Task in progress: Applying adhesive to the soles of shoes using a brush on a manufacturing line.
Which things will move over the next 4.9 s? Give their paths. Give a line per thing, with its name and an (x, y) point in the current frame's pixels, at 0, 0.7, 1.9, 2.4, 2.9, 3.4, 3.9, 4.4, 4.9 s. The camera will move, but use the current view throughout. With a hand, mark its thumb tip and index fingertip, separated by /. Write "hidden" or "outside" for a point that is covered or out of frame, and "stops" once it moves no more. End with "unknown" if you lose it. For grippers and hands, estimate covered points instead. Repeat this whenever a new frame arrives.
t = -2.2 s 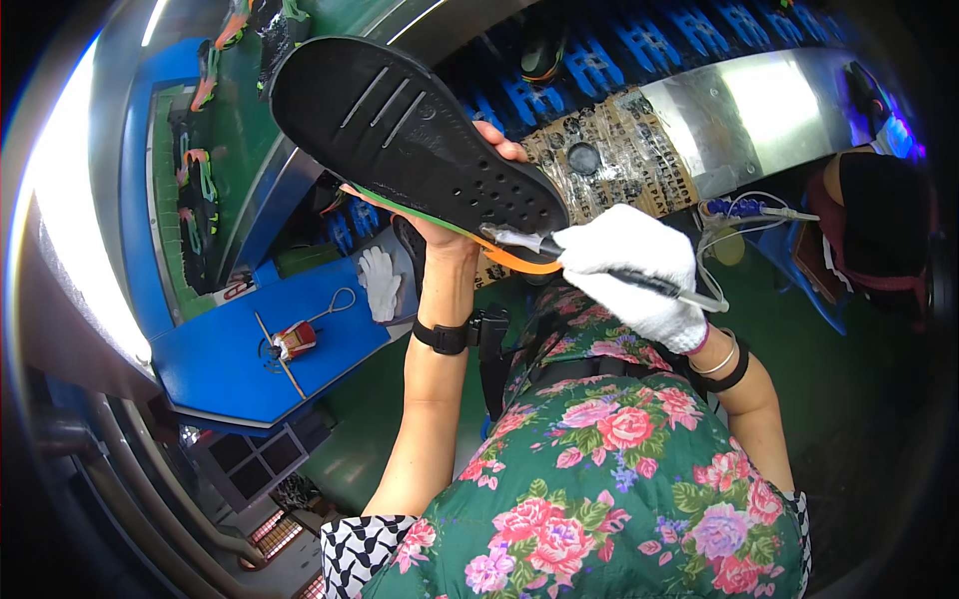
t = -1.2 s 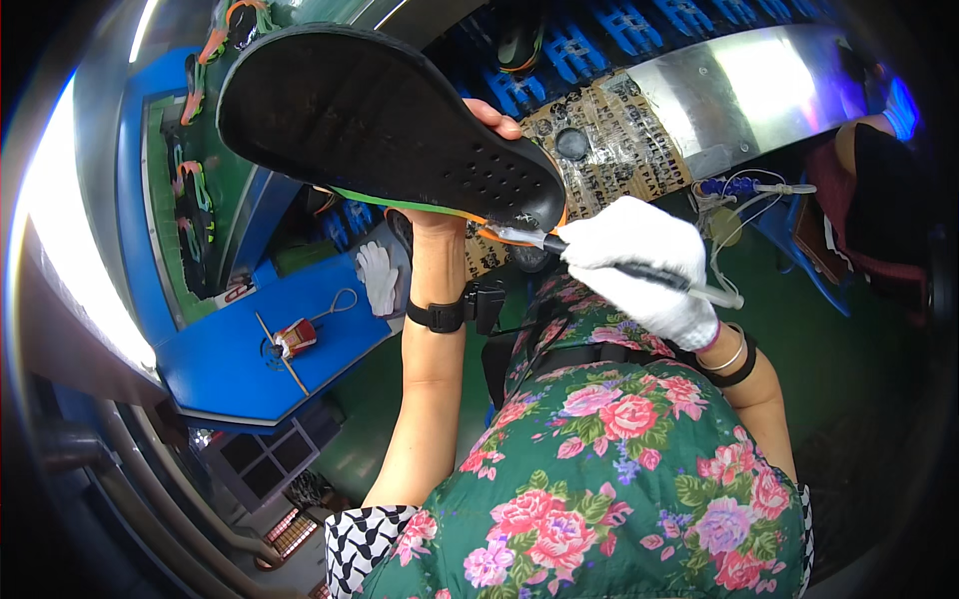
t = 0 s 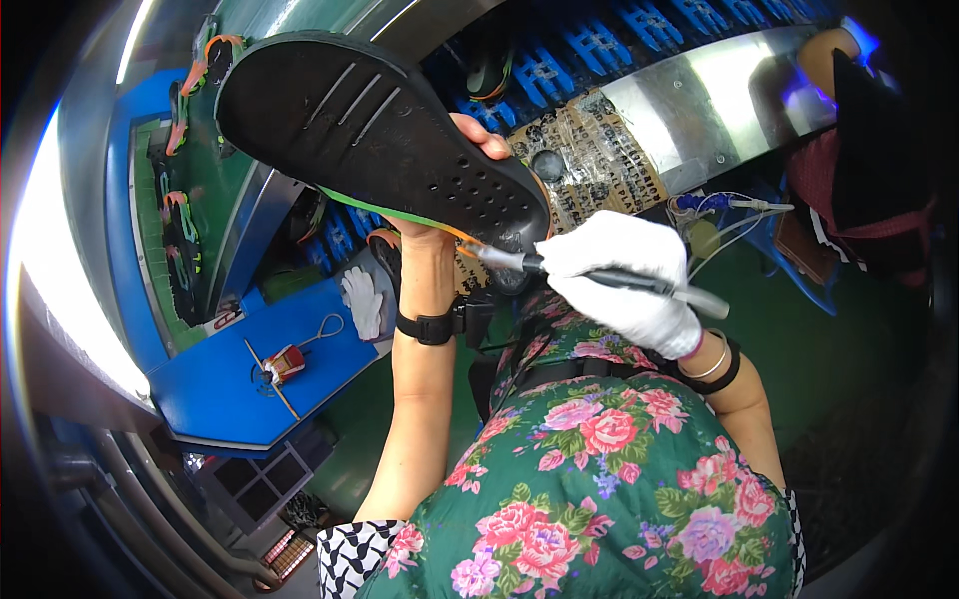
black shoe sole with orange and green trim: (393, 147) (473, 153) (537, 177) (553, 187) (530, 163) (532, 179) (522, 174) (471, 152) (429, 159)
black-handled adhesive brush: (581, 273) (557, 307) (557, 283) (590, 190) (605, 246) (566, 189) (546, 197) (540, 251) (526, 256)
left hand: (342, 173)/(456, 125) (361, 125)/(516, 98) (484, 105)/(549, 146) (521, 177)/(560, 161) (459, 181)/(539, 153) (468, 192)/(570, 155) (463, 202)/(560, 168) (421, 193)/(520, 125) (426, 184)/(500, 127)
right hand: (568, 278)/(562, 260) (552, 323)/(532, 310) (547, 304)/(532, 295) (587, 201)/(574, 183) (589, 252)/(582, 232) (577, 216)/(555, 185) (560, 250)/(530, 204) (542, 265)/(521, 246) (523, 283)/(496, 267)

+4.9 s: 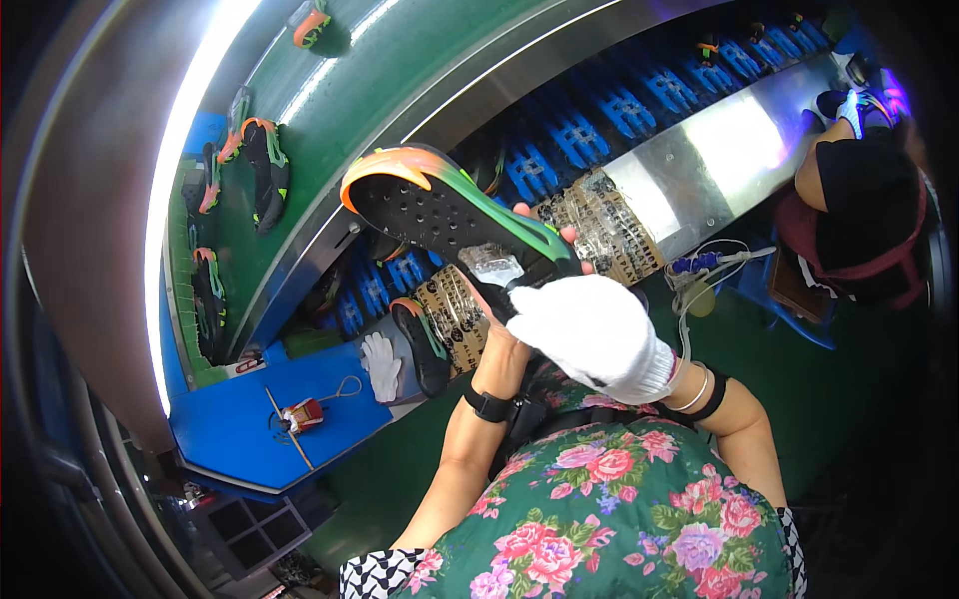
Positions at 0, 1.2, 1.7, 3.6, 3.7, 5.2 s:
black shoe sole with orange and green trim: (462, 232) (452, 226) (474, 223) (515, 245) (508, 243) (338, 83)
black-handled adhesive brush: (542, 311) (576, 324) (566, 355) (574, 351) (570, 360) (642, 301)
left hand: (458, 254)/(520, 207) (407, 242)/(486, 174) (411, 246)/(520, 191) (472, 246)/(530, 230) (460, 249)/(528, 233) (300, 178)/(355, 132)
right hand: (540, 335)/(519, 320) (565, 333)/(562, 326) (561, 369)/(541, 359) (563, 334)/(551, 323) (564, 357)/(556, 341) (650, 303)/(641, 289)

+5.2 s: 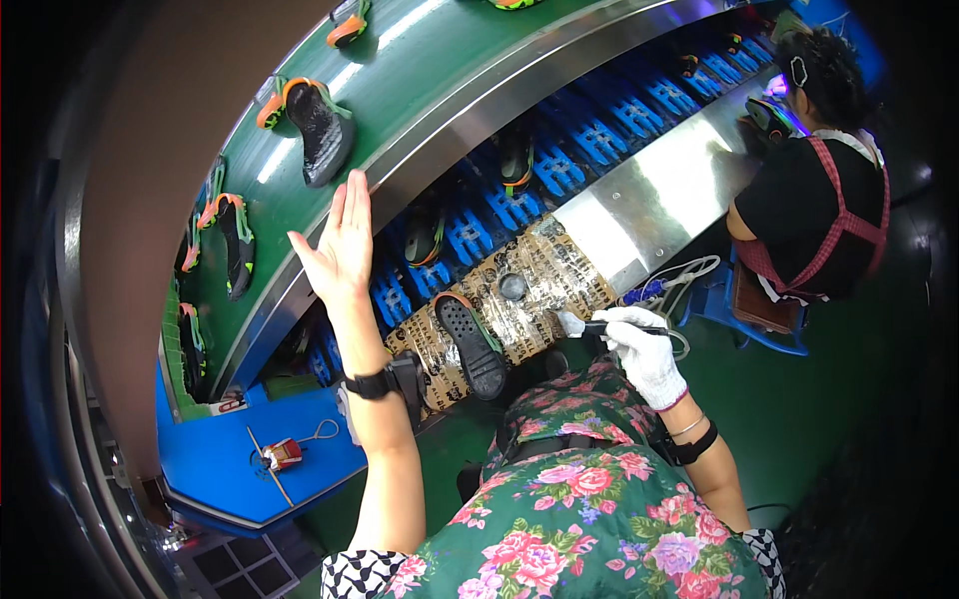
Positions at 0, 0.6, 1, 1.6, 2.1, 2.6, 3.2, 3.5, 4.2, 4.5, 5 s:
black shoe sole with orange and green trim: (319, 132) (316, 124) (294, 158) stops
black shoe sole with orange and green trim: hidden outside outside outside outside (493, 37) (448, 357) (495, 344) (502, 322) (514, 304) (538, 305)
black-handled adhesive brush: (607, 328) (593, 321) (604, 301) (618, 285) (635, 280) (609, 263) (569, 271) (514, 302) (524, 303) (536, 288) (562, 269)
left hand: (283, 222)/(333, 180) (338, 148)/(252, 159) (394, 91)/(318, 92) outside outside (460, 70)/(449, 45) (461, 383)/(478, 349) (485, 359)/(507, 325) (442, 329)/(526, 299) (451, 319)/(527, 274) (471, 316)/(539, 272)
right hand: (614, 329)/(605, 317) (594, 319)/(585, 310) (610, 303)/(601, 292) (623, 286)/(617, 276) (633, 283)/(627, 274) (610, 266)/(606, 257) (574, 266)/(564, 253) (526, 305)/(511, 286) (530, 317)/(524, 296) (537, 295)/(529, 288) (561, 303)/(555, 288)

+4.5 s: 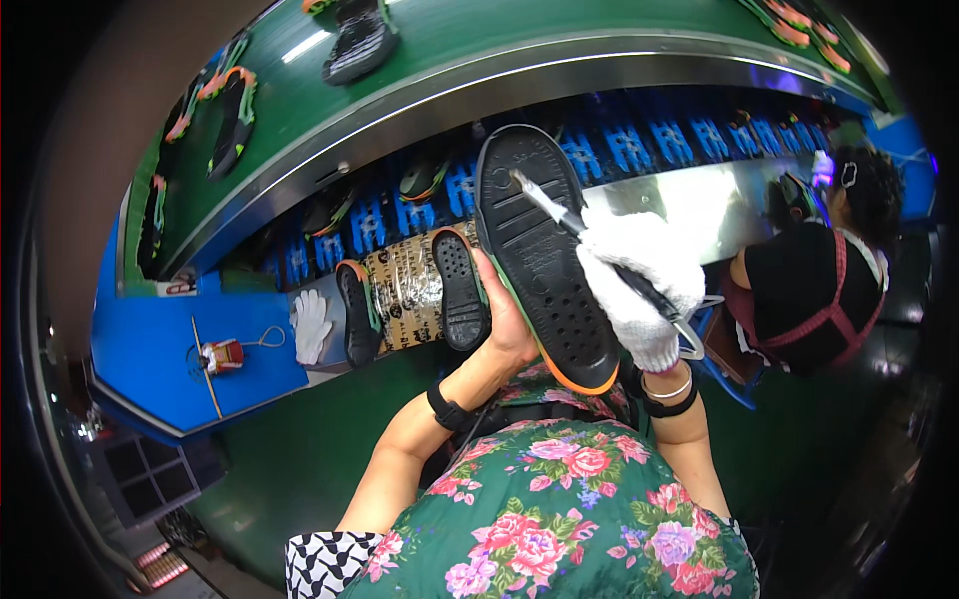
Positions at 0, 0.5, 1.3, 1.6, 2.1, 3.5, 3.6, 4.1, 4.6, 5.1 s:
black shoe sole with orange and green trim: (545, 258) (565, 267) (529, 225) (524, 227) (512, 224) (492, 185) (495, 182) (498, 176) (505, 167) (508, 164)
black-handled adhesive brush: (596, 247) (624, 239) (568, 278) (584, 262) (582, 300) (590, 307) (585, 309) (596, 301) (596, 316) (603, 310)
left hand: (472, 252)/(560, 235) (488, 257)/(573, 238) (485, 245)/(547, 230) (469, 255)/(543, 248) (437, 247)/(558, 243) (441, 212)/(535, 197) (444, 210)/(537, 195) (458, 198)/(541, 189) (464, 195)/(547, 190) (461, 191)/(553, 183)
right hand: (591, 255)/(594, 244) (609, 270)/(615, 253) (569, 307)/(555, 282) (577, 299)/(566, 272) (576, 311)/(571, 288) (580, 322)/(583, 305) (576, 325)/(579, 312) (587, 309)/(593, 298) (588, 320)/(595, 309) (596, 322)/(600, 307)

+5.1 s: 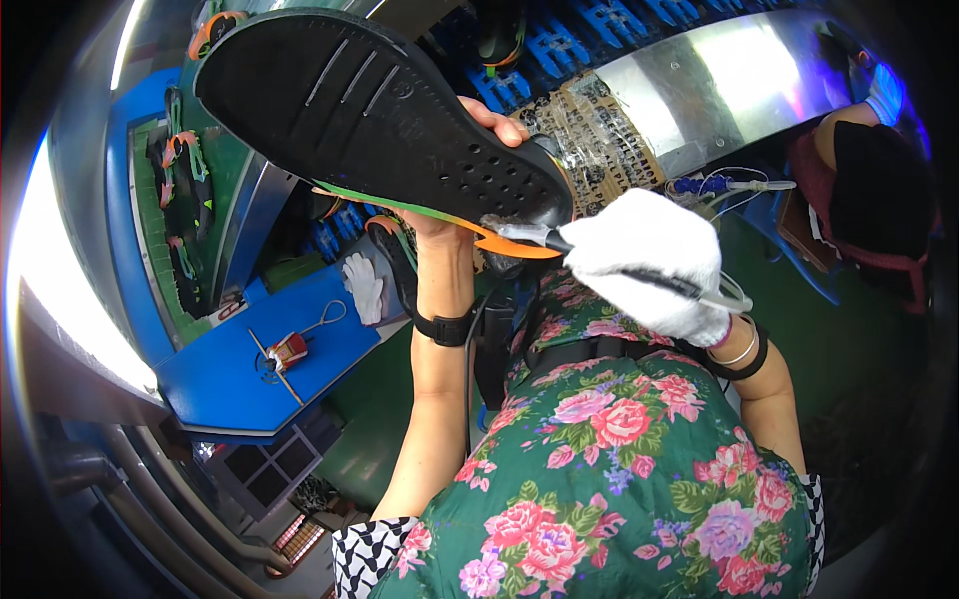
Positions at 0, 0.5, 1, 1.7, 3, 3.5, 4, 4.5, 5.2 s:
black shoe sole with orange and green trim: (390, 127) (393, 124) (416, 119) (407, 121) (522, 139) (545, 146) (586, 171) (562, 174) (543, 168)
black-handled adhesive brush: (592, 258) (599, 269) (593, 285) (624, 262) (605, 287) (609, 273) (606, 290) (654, 172) (653, 231)
left hand: (358, 179)/(476, 112) (355, 174)/(473, 105) (342, 182)/(491, 97) (369, 161)/(485, 99) (373, 126)/(556, 87) (411, 99)/(588, 98) (542, 103)/(599, 151) (527, 163)/(582, 161) (483, 192)/(554, 161)
right hand: (588, 272)/(584, 257) (600, 293)/(582, 279) (591, 310)/(573, 302) (618, 283)/(616, 264) (605, 306)/(583, 297) (608, 297)/(594, 284) (610, 311)/(589, 303) (629, 182)/(621, 157) (626, 229)/(627, 208)

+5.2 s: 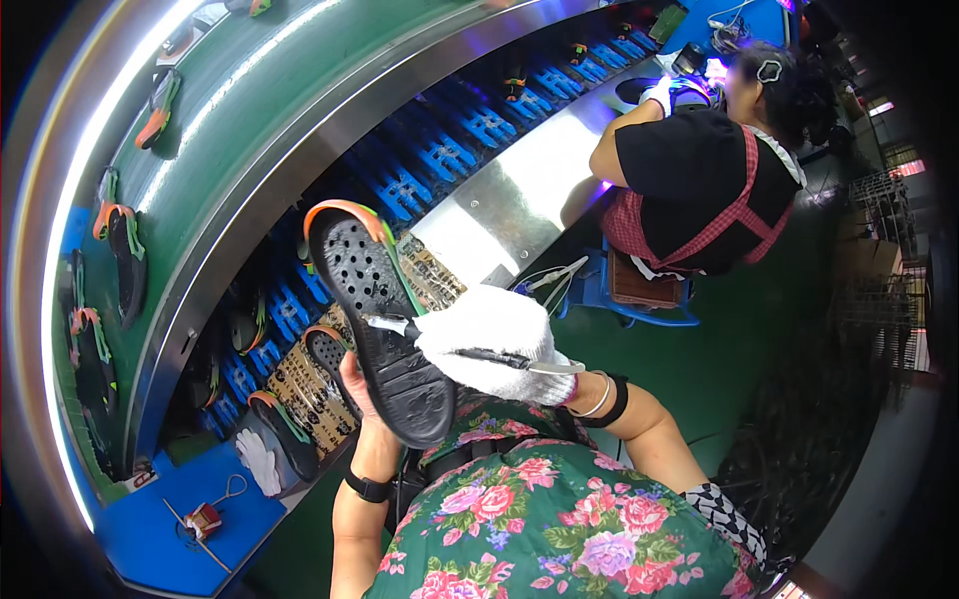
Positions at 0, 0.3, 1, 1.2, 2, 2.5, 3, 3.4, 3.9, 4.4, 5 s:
black shoe sole with orange and green trim: (381, 322) (396, 317) (386, 297) (382, 295) (321, 282) (302, 289) (312, 285) (330, 282) (360, 278) (420, 218) (372, 283)
black-handled adhesive brush: (457, 346) (440, 319) (388, 340) (407, 297) (407, 374) (411, 376) (428, 362) (426, 359) (416, 342) (413, 311) (404, 407)
left hand: (338, 351)/(389, 314) (350, 330)/(408, 292) (356, 336)/(412, 305) (344, 321)/(400, 283) (294, 308)/(367, 246) (272, 320)/(334, 246) (266, 311)/(336, 245) (269, 305)/(351, 246) (286, 273)/(357, 234) (368, 188)/(405, 204) (307, 283)/(338, 279)
right hand: (439, 351)/(431, 336) (439, 336)/(432, 324) (414, 352)/(388, 333) (417, 317)/(408, 308) (414, 386)/(395, 374) (416, 393)/(393, 384) (421, 377)/(415, 365) (423, 378)/(417, 370) (422, 359)/(410, 352) (411, 322)/(402, 316) (412, 415)/(392, 414)

